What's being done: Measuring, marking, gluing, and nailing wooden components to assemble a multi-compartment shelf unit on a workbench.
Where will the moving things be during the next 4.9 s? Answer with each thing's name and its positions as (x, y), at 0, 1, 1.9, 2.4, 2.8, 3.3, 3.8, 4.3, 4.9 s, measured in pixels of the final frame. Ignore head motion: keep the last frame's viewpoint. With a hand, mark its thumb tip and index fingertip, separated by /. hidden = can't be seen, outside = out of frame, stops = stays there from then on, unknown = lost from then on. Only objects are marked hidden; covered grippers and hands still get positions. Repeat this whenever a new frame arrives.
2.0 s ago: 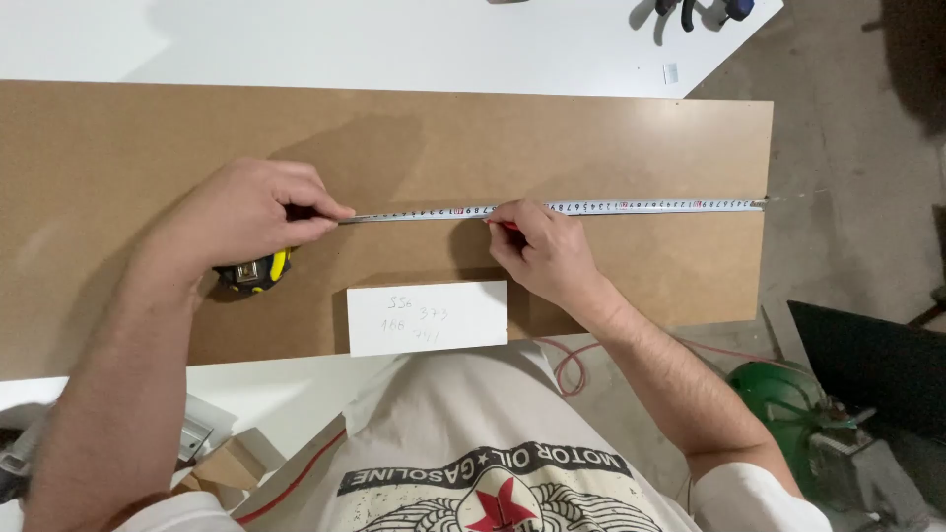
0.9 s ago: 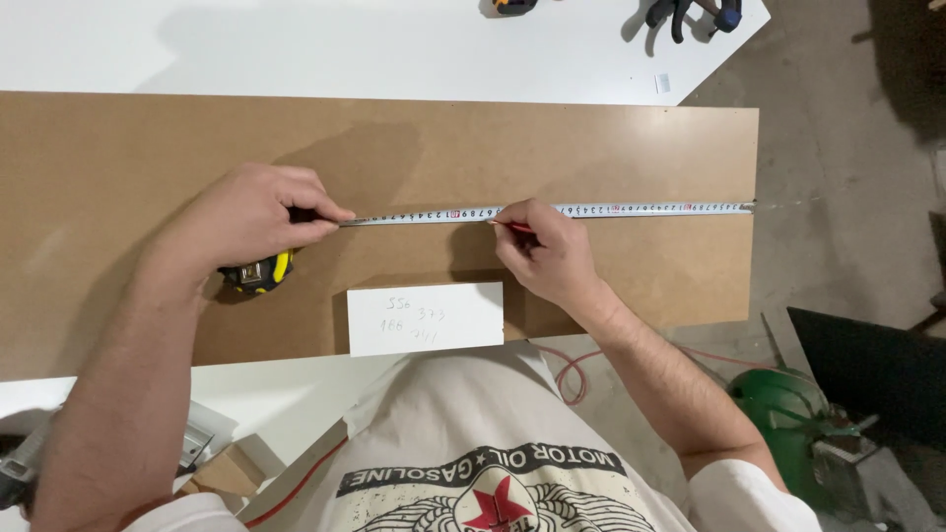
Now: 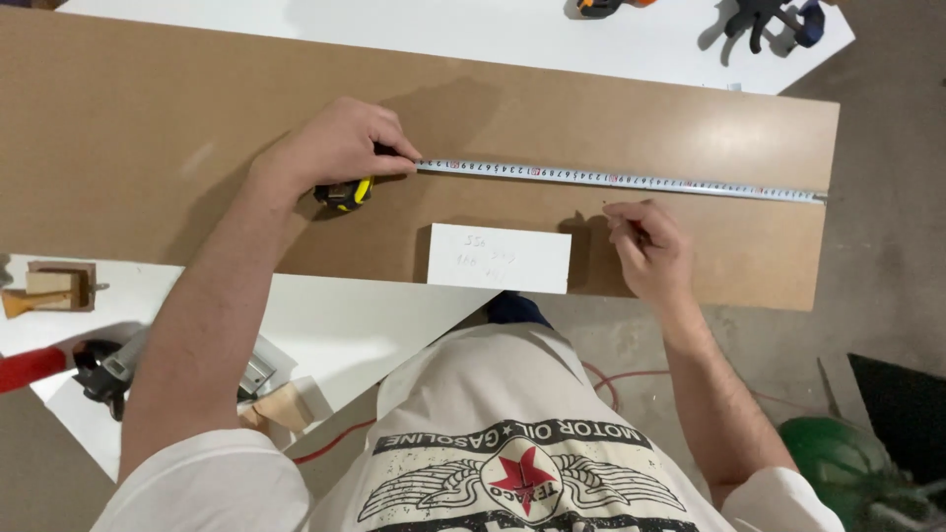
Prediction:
black and yellow tape measure: (343, 192) (238, 182) (242, 189) stops
short red pencil: (627, 220) (620, 215) (626, 215) (626, 216) (580, 206) (488, 183) (439, 172) stops
left hand: (411, 171)/(417, 164) (308, 158)/(324, 152) stops
right hand: (622, 218)/(609, 209) (619, 213)/(602, 210) (618, 211)/(615, 197) (617, 211)/(612, 195) (560, 205)/(562, 188) (481, 189)/(472, 175) (426, 173)/(423, 163) stops

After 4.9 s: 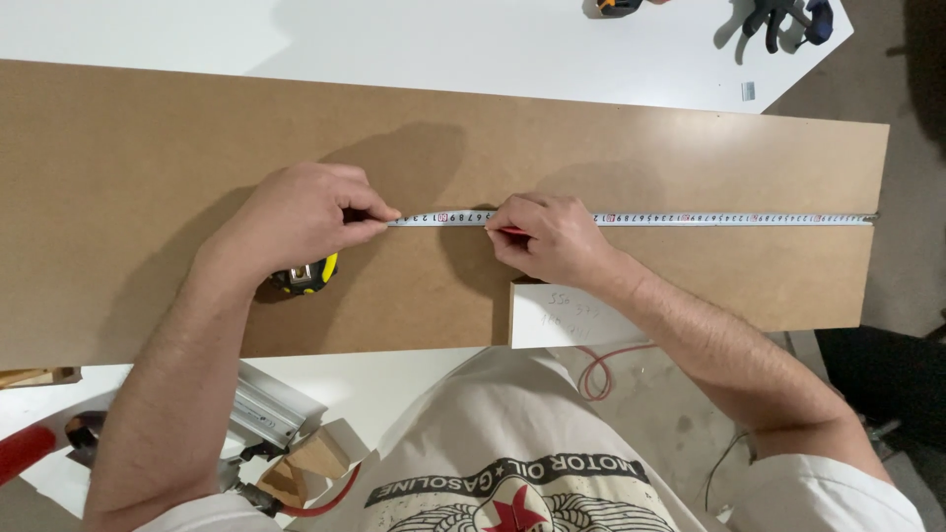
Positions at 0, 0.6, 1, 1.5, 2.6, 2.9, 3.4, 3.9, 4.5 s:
black and yellow tape measure: (306, 273) (307, 268) (298, 255) (304, 267) (211, 279) (150, 292) (129, 285) (144, 284) (142, 286)
short red pencil: (508, 231) (609, 229) (644, 376) (627, 391) (527, 425) (487, 425) (442, 415) (354, 257) (349, 227)
left hand: (380, 231)/(389, 224) (378, 232)/(387, 224) (372, 218)/(377, 212) (371, 229)/(367, 226) (281, 237)/(280, 224) (223, 249)/(220, 236) (192, 237)/(199, 222) (198, 239)/(205, 225) (190, 238)/(201, 226)
right hand: (497, 231)/(497, 227) (581, 230)/(582, 218) (626, 367)/(627, 370) (610, 391)/(608, 388) (505, 423)/(504, 410) (467, 424)/(463, 410) (422, 415)/(417, 402) (330, 264)/(328, 249) (332, 234)/(333, 224)

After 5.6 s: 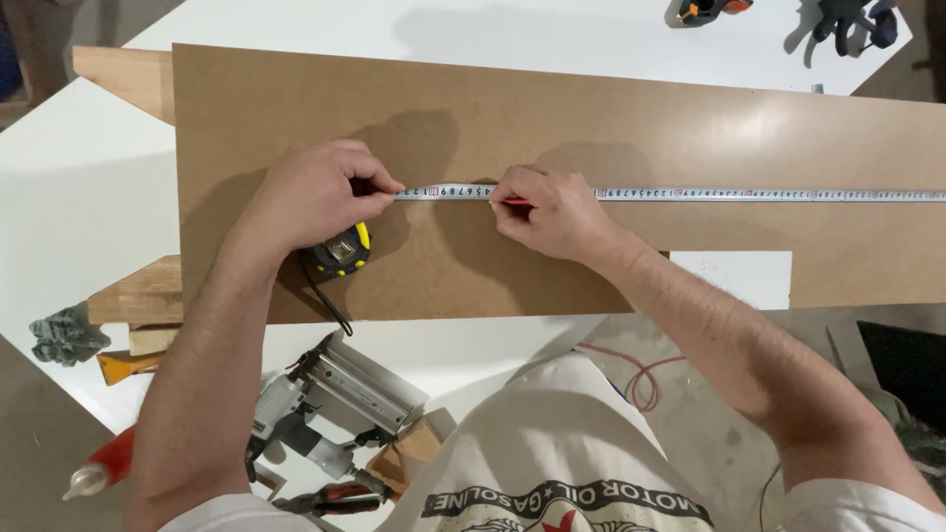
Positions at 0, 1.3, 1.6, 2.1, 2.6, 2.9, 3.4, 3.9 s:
black and yellow tape measure: (338, 251) (523, 256) (727, 366) outside outside outside (318, 471) (339, 521)
short red pencil: (513, 202) (805, 160) outside outside (484, 384) (465, 380) (438, 376) (438, 376)
gray pneumatic nail gun: (321, 411) (321, 411) (321, 411) (321, 411) (321, 411) (321, 411) (314, 429) (566, 514)
left hand: (385, 203)/(390, 196) (517, 236)/(462, 234) (643, 303)/(597, 296) (631, 435)/(584, 407) (506, 523)/(477, 505) outside (325, 459)/(294, 464) (415, 456)/(411, 442)
right hand: (500, 206)/(499, 204) (769, 177)/(787, 171) outside outside (487, 388)/(473, 384) (438, 380)/(426, 360) (325, 490)/(328, 437) outside/(608, 521)

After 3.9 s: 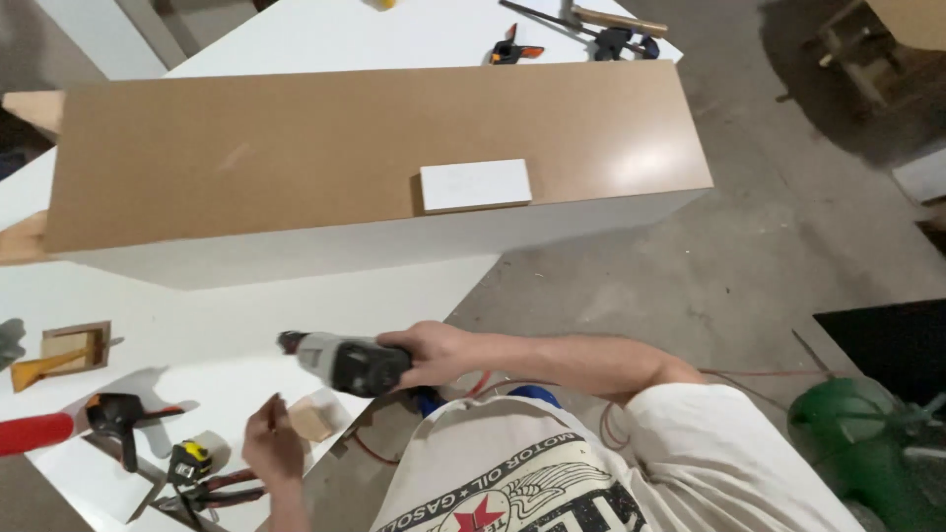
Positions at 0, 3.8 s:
gray pneumatic nail gun: (349, 364) (668, 83)
left hand: (276, 403)/(278, 396) (614, 106)/(636, 94)
right hand: (387, 388)/(385, 364) (685, 84)/(704, 74)

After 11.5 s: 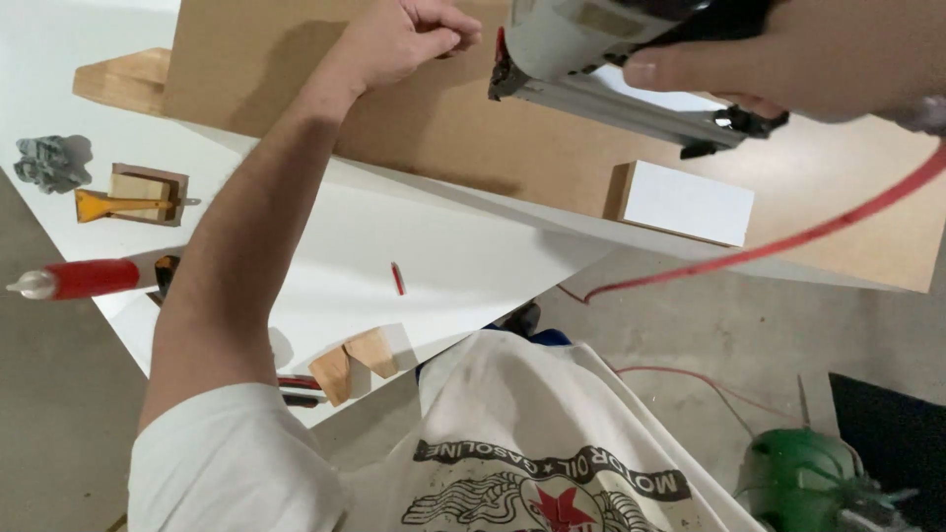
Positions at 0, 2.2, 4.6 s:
gray pneumatic nail gun: (613, 62) (559, 36) hidden
left hand: (453, 37)/(478, 34) (458, 40)/(470, 59) (467, 85)/(483, 60)
right hand: (632, 69)/(760, 99) (563, 36)/(586, 10) unknown

